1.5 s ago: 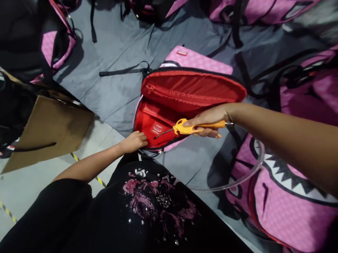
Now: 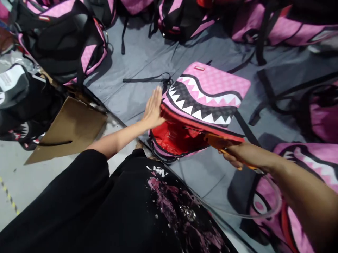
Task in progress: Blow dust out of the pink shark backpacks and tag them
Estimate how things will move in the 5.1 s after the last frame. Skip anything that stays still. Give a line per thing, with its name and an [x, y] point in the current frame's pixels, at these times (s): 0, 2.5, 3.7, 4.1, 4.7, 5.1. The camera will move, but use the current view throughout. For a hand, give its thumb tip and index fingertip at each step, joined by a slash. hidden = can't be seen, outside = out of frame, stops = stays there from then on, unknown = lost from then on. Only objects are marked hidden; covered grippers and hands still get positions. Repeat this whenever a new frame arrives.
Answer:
orange air blow gun: [224, 146] hidden hidden hidden [203, 130] [207, 149]
pink shark backpack: [198, 109] hidden outside stops
pink shark backpack: hidden outside outside [302, 30] [203, 100] [188, 100]
left hand: [170, 113]/[164, 94] [243, 75]/[235, 67] [155, 8]/[147, 10] unknown

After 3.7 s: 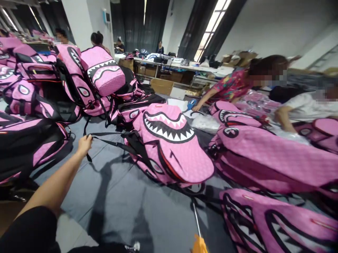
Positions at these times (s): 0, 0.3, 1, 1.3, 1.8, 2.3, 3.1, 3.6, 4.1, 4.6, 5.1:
orange air blow gun: hidden hidden [157, 210] [165, 242] outside outside outside [219, 250] outside outside outside
pink shark backpack: [169, 144] [158, 162] [122, 217] [113, 218] hidden outside outside outside outside outside outside

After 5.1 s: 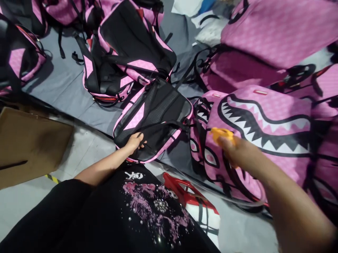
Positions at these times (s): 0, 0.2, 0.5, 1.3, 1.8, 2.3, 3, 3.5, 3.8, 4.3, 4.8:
orange air blow gun: [222, 136] [216, 145] [203, 163] [153, 171] [152, 167] [151, 168] [157, 162] [159, 161] [157, 166] [138, 188] [131, 174]
pink shark backpack: [153, 121] [154, 117] [154, 119] [155, 120] [158, 119] [163, 116] [162, 119] [165, 116] [163, 116] [162, 117] [159, 117]
left hand: [144, 135]/[147, 135] [152, 150]/[158, 142] [151, 135]/[154, 139] [125, 120]/[126, 124] [138, 135]/[143, 125] [157, 142]/[168, 141] [131, 122]/[135, 126] [129, 112]/[140, 122] [128, 112]/[138, 124] [131, 114]/[136, 124] [128, 153]/[134, 150]
right hand: [208, 144]/[210, 154] [207, 150]/[211, 157] [195, 163]/[196, 175] [149, 172]/[158, 173] [150, 171]/[160, 168] [149, 171]/[160, 168] [154, 162]/[163, 159] [155, 162]/[163, 161] [153, 167]/[160, 166] [136, 185]/[139, 184] [129, 175]/[131, 174]

